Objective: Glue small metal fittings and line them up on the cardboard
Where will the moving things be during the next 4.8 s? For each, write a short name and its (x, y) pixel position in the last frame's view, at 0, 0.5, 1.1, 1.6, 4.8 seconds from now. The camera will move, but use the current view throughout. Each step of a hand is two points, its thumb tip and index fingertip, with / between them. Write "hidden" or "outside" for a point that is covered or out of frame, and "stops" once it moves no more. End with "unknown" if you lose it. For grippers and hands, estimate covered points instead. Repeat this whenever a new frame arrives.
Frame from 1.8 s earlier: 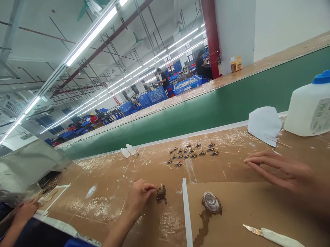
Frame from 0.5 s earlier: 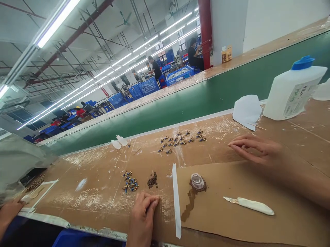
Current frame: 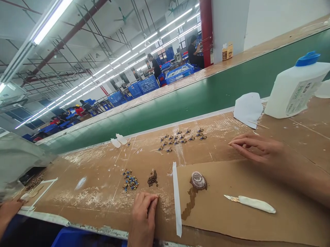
small brown metal cap: (158, 196) (156, 202) (155, 201) (154, 203) (166, 201)
left hand: (157, 200)/(159, 201) (153, 207)/(157, 203) (154, 208)/(158, 201) (152, 212)/(156, 201) unknown

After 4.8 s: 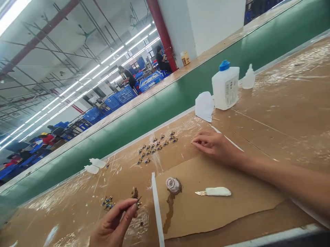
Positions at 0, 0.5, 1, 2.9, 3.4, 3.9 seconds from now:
blue and gold metal fitting: hidden (167, 181) (169, 179) hidden (140, 225) (141, 225)
right hand: (195, 143)/(194, 147) (196, 143)/(194, 147) (196, 143)/(194, 146) (197, 152)/(194, 154) stops

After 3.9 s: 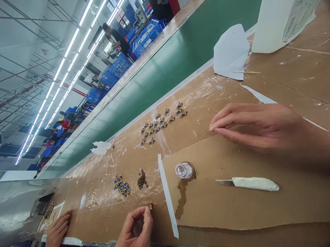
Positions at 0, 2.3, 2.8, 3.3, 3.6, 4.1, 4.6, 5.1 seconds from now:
blue and gold metal fitting: (150, 207) outside outside (143, 202) (149, 144) stops
right hand: (220, 130)/(216, 133) outside unknown

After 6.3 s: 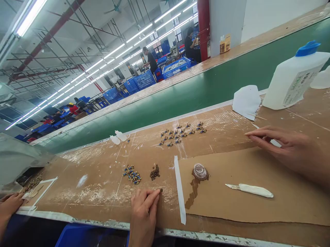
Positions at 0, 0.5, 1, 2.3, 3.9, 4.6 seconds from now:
blue and gold metal fitting: hidden hidden hidden hidden (125, 165) (184, 166)
left hand: (157, 199)/(161, 191) (158, 201)/(163, 193) (157, 197)/(162, 189) (157, 199)/(163, 190) (126, 165)/(125, 164) (183, 171)/(180, 167)

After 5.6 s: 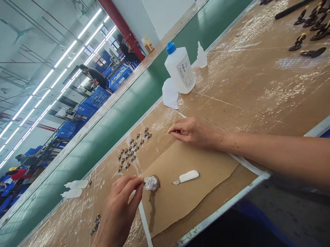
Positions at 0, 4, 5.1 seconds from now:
blue and gold metal fitting: (144, 183) hidden (129, 218)
right hand: (174, 132)/(170, 135) outside (168, 177)/(162, 175)

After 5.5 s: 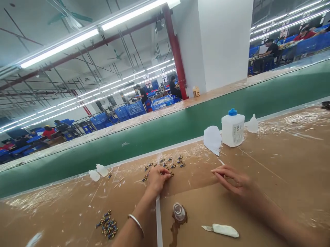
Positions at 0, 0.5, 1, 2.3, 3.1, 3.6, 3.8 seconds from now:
blue and gold metal fitting: hidden hidden hidden hidden (102, 220) (105, 219) (123, 215)
left hand: (170, 169)/(167, 171) (136, 223)/(139, 223) (140, 231)/(143, 232) outside/(132, 237) (98, 222)/(104, 219) (101, 224)/(103, 220) (119, 224)/(119, 218)
right hand: (219, 175)/(214, 175) (217, 181)/(213, 178) stops

